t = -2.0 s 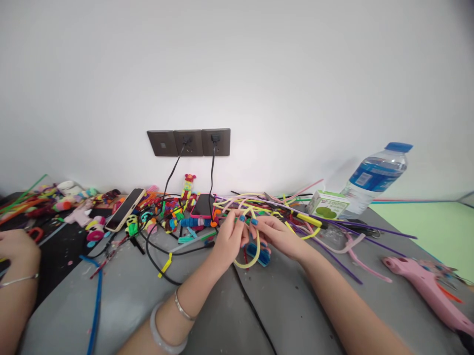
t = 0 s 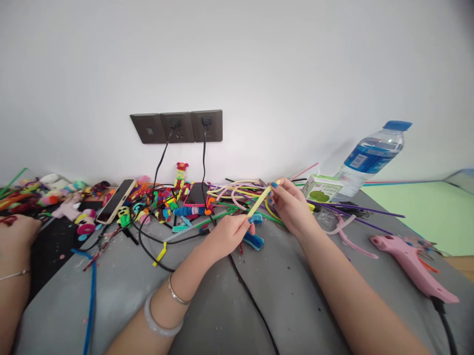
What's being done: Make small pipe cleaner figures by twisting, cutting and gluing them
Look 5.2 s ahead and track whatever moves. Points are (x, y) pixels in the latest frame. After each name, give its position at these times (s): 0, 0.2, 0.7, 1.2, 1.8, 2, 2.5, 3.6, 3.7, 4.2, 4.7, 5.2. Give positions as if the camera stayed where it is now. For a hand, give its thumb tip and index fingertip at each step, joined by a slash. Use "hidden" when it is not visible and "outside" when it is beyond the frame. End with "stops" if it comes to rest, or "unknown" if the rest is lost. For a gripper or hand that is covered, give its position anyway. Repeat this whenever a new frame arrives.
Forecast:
pale yellow pipe cleaner: (260, 200) (263, 198) (258, 201) (246, 211) (239, 234) (239, 236) (243, 217) (245, 210) (245, 210) (248, 215) (261, 198) (262, 202)
left hand: (250, 218)/(252, 235) (249, 216)/(247, 232) (236, 203)/(236, 199) (250, 221)/(251, 209) (243, 210)/(243, 222) (243, 210)/(244, 223) (248, 207)/(245, 221) (243, 211)/(243, 223) (242, 211)/(242, 223) (251, 219)/(247, 234) (243, 217)/(241, 229) (243, 225)/(240, 236)
right hand: (269, 183)/(276, 189) (277, 180)/(285, 187) (276, 181)/(285, 188) (252, 200)/(257, 203) (244, 209)/(245, 209) (244, 210)/(245, 209) (246, 208)/(250, 210) (245, 205)/(252, 207) (245, 205)/(252, 207) (250, 198)/(253, 201) (279, 180)/(282, 185) (279, 180)/(281, 185)

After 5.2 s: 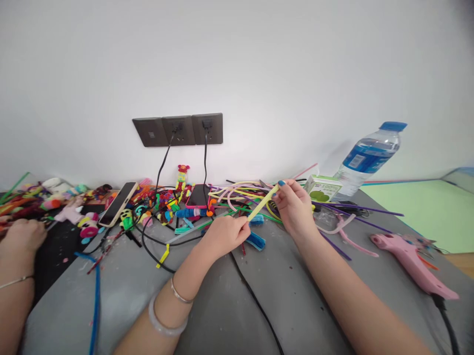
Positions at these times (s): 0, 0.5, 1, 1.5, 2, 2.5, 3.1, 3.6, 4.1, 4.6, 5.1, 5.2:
pale yellow pipe cleaner: (263, 203) (254, 190) (224, 193) (229, 190) (239, 192) (236, 197) (234, 197) (229, 195) (241, 209) (240, 202) (232, 194) (233, 194)
yellow and black wire cutters: (297, 201) (297, 201) (297, 201) (297, 201) (290, 200) (295, 205) (309, 222) (316, 168) (350, 150) (305, 186) (292, 204) (285, 206)
light pink pipe cleaner: hidden hidden hidden (254, 187) (254, 187) (252, 194) (249, 204) (242, 208) (245, 228) stops
left hand: (245, 226)/(242, 237) (244, 207)/(241, 202) (231, 195)/(232, 193) (237, 200)/(238, 198) (242, 204)/(245, 204) (242, 203)/(243, 207) (239, 202)/(241, 203) (236, 199)/(238, 196) (247, 211)/(245, 217) (244, 210)/(242, 212) (236, 203)/(238, 203) (236, 203)/(239, 202)
right hand: (279, 181)/(282, 185) (279, 181)/(284, 185) (241, 213)/(249, 213) (269, 204)/(273, 195) (278, 207)/(282, 209) unknown

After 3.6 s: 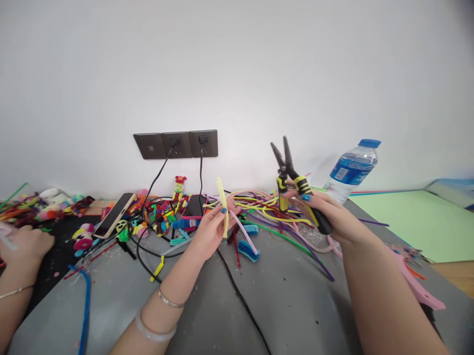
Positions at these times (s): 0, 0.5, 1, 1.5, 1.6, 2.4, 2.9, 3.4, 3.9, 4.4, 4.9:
pale yellow pipe cleaner: (224, 206) (235, 220) (235, 213) (227, 205) (228, 205) (233, 204) (228, 206) (227, 206) (241, 218) (246, 220) (249, 226)
yellow and black wire cutters: (293, 184) (318, 170) (282, 201) (271, 217) (265, 219) (262, 212) (277, 197) (270, 208) (273, 230) stops
light pink pipe cleaner: (236, 219) (240, 239) (236, 239) (242, 261) stops
left hand: (231, 210)/(233, 207) (241, 222)/(239, 228) (238, 221)/(237, 222) (231, 214)/(233, 213) (231, 214)/(234, 213) (225, 219)/(233, 212) (227, 218)/(231, 219) (231, 218)/(236, 212) (244, 224)/(252, 223) (246, 228)/(257, 235) (250, 237)/(260, 248)
right hand: (300, 196)/(286, 200) (337, 175)/(319, 190) (286, 203)/(267, 209) (282, 219)/(266, 230) (279, 220)/(265, 232) (261, 222)/(258, 221) (280, 201)/(263, 204) (264, 217)/(272, 203) (252, 205)/(251, 216) (248, 205)/(243, 210) (251, 202)/(245, 207)

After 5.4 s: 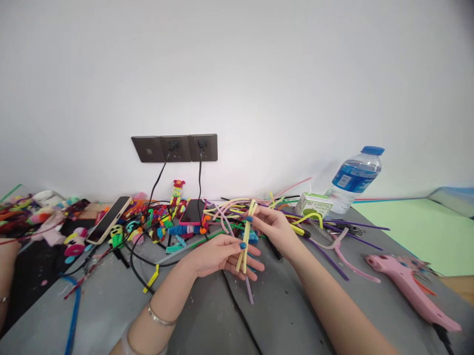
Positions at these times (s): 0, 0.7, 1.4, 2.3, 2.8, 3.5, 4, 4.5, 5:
pale yellow pipe cleaner: (247, 235) (246, 228) (251, 220) (253, 216) (239, 234) (240, 233) (240, 236) (239, 233) (238, 227)
left hand: (248, 243)/(259, 256) (245, 235)/(254, 239) (246, 238)/(247, 245) (242, 234)/(234, 248) (234, 221)/(243, 242) (239, 227)/(243, 249) (242, 232)/(242, 255) (239, 233)/(238, 253) (240, 227)/(240, 245)
right hand: (246, 216)/(248, 221) (244, 218)/(246, 218) (254, 209)/(255, 213) (264, 207)/(243, 210) (244, 225)/(238, 221) (240, 227)/(239, 223) (240, 228)/(239, 225) (238, 227)/(238, 220) (237, 227)/(239, 213)

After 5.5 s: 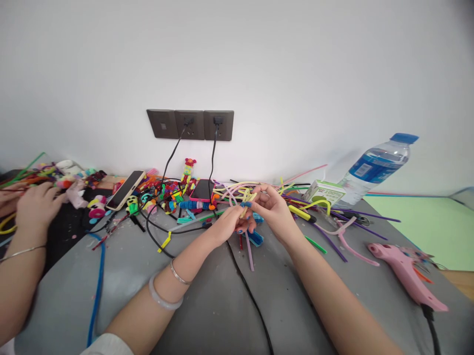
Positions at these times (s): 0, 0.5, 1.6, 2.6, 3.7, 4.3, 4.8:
pale yellow pipe cleaner: (247, 201) (252, 205) (252, 206) (256, 203) (257, 206) (254, 208) (251, 212)
left hand: (249, 202)/(246, 218) (253, 211)/(250, 227) (251, 210)/(255, 224) (250, 207)/(250, 213) (253, 216)/(252, 227) (251, 211)/(252, 208) (254, 212)/(247, 216)
right hand: (248, 201)/(255, 194) (254, 196)/(248, 200) (255, 195)/(246, 198) (261, 193)/(258, 195) (263, 194)/(265, 197) (258, 198)/(260, 200) (255, 200)/(257, 203)

